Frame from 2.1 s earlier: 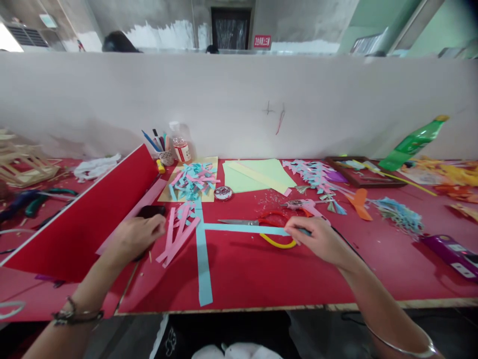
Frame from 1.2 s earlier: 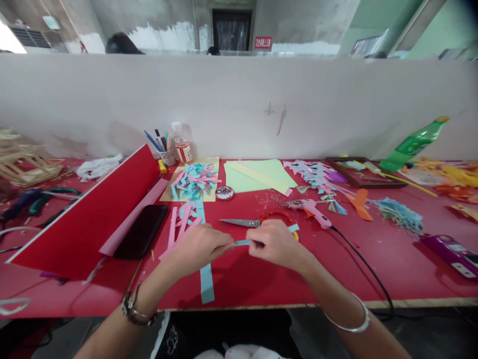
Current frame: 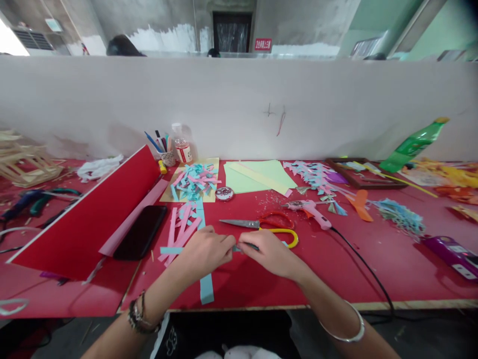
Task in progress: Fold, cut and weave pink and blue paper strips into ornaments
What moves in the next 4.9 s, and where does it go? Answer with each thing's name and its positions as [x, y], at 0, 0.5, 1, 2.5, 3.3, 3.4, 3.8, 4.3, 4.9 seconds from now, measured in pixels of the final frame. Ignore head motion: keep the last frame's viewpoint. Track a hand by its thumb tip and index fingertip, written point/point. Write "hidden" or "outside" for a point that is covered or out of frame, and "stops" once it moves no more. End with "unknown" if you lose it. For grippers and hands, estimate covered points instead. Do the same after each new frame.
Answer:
light blue paper strip: [236, 248] [251, 229] [240, 244] [262, 218] [244, 260] [246, 264] [243, 266] [242, 265] [236, 269]
left hand: [226, 244]/[224, 252] [172, 228]/[170, 233] [235, 244]/[224, 249] [196, 228]/[193, 237] [242, 219]/[242, 222] [246, 222]/[245, 228] [239, 215]/[239, 225] [232, 202]/[232, 212] [231, 204]/[232, 214]
right hand: [237, 244]/[244, 256] [281, 229]/[285, 240] [246, 243]/[244, 248] [279, 232]/[282, 245] [239, 215]/[242, 215] [236, 207]/[240, 210] [236, 198]/[240, 207] [233, 202]/[235, 211] [231, 206]/[237, 216]

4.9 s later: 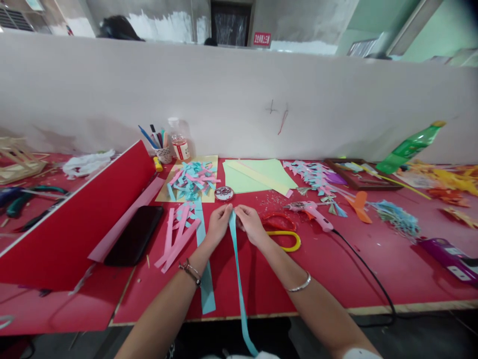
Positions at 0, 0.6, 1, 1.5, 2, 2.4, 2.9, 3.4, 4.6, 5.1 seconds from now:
light blue paper strip: [239, 274] [247, 274] [246, 275] [240, 268] [237, 262] [236, 261] [238, 254] [238, 243] [237, 229] [233, 229]

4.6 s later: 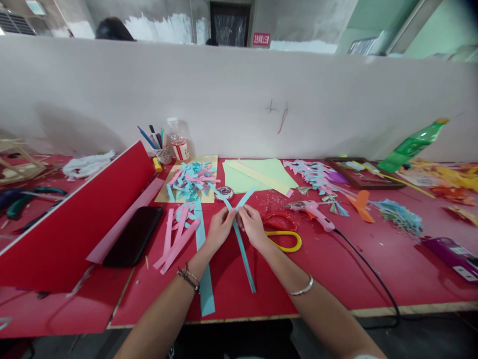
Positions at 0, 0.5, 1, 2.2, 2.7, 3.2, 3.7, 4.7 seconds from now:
light blue paper strip: [237, 229] [233, 230] [232, 226] [233, 223] [229, 222] [232, 218] [233, 214] [232, 212]

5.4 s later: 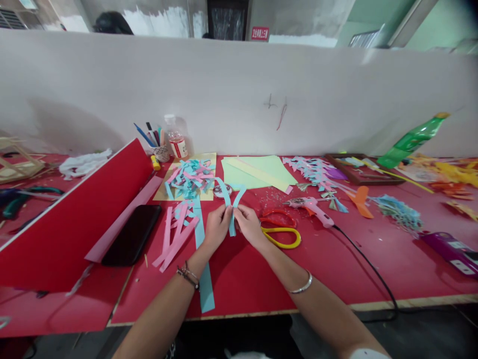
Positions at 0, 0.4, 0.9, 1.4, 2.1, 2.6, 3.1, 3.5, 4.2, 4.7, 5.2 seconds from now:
light blue paper strip: [232, 207] [235, 205] [235, 204] [234, 200] [232, 198] [237, 197] [238, 198] [243, 206] stops
light blue paper strip: hidden hidden hidden hidden hidden hidden [214, 186] [230, 202] [238, 222] [258, 219] [252, 225]
left hand: [231, 207]/[228, 219] [233, 208]/[233, 220] [230, 206]/[230, 219] [229, 206]/[228, 219] [231, 208]/[230, 221] [232, 208]/[232, 220] [222, 201]/[225, 212] [233, 211]/[238, 218] [227, 248]/[232, 257] [247, 243]/[250, 258] [238, 231]/[236, 239]
right hand: [232, 209]/[236, 219] [236, 206]/[239, 217] [235, 208]/[238, 219] [232, 209]/[237, 221] [234, 208]/[238, 220] [234, 208]/[236, 219] [234, 209]/[239, 220] [246, 200]/[248, 206] [259, 205]/[258, 205] [265, 195]/[265, 189] [255, 230]/[242, 206]

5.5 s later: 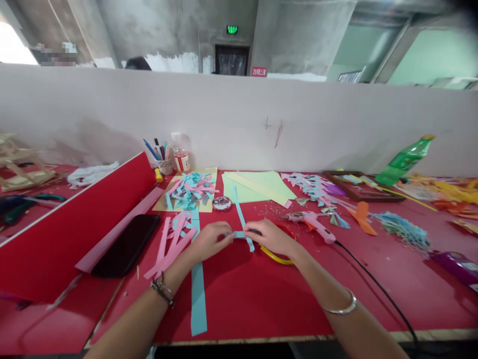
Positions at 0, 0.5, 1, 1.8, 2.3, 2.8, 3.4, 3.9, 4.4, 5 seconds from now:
light blue paper strip: [241, 216] [241, 216] [241, 216] [241, 216] [241, 216] [241, 216] [239, 216] [231, 255] [238, 254] [241, 250]
light blue paper strip: [240, 234] [236, 227] [236, 231] [235, 216] [236, 215] [239, 229] [212, 216] stops
left hand: [234, 236]/[233, 242] [235, 234]/[234, 236] [232, 228]/[234, 237] [219, 217]/[220, 225] [217, 215]/[218, 222] [233, 235]/[238, 222] [219, 224]/[217, 206] [233, 230]/[237, 218] [237, 241]/[248, 242] [236, 233]/[236, 229]
right hand: [244, 234]/[244, 240] [247, 230]/[254, 239] [247, 231]/[252, 239] [264, 212]/[266, 216] [269, 208]/[268, 217] [255, 221]/[246, 219] [250, 237]/[240, 235] [243, 241]/[236, 254] [248, 226]/[243, 225] [238, 239]/[242, 228]

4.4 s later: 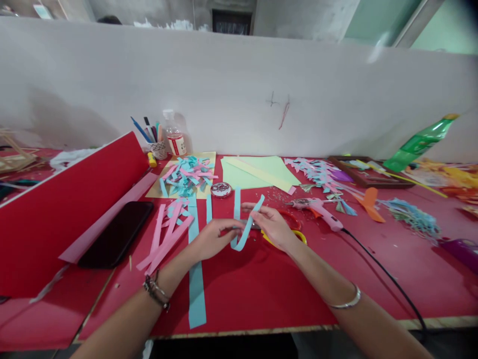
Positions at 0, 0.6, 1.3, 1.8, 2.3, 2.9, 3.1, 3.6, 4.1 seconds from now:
light blue paper strip: [239, 243] [243, 239] [248, 245] [248, 239] [239, 220] [235, 211] [234, 209] [233, 204] [233, 202]
left hand: [238, 230]/[250, 230] [237, 221]/[237, 217] [236, 218]/[235, 222] [232, 213]/[232, 220] [225, 208]/[227, 215] [214, 199]/[214, 205] [210, 198]/[211, 202] stops
right hand: [250, 213]/[244, 212] [239, 227]/[243, 216] [237, 229]/[234, 234] [237, 228]/[239, 236] [242, 229]/[236, 222] [246, 221]/[242, 220] [249, 215]/[246, 220] [254, 208]/[253, 214] [258, 203]/[257, 214]

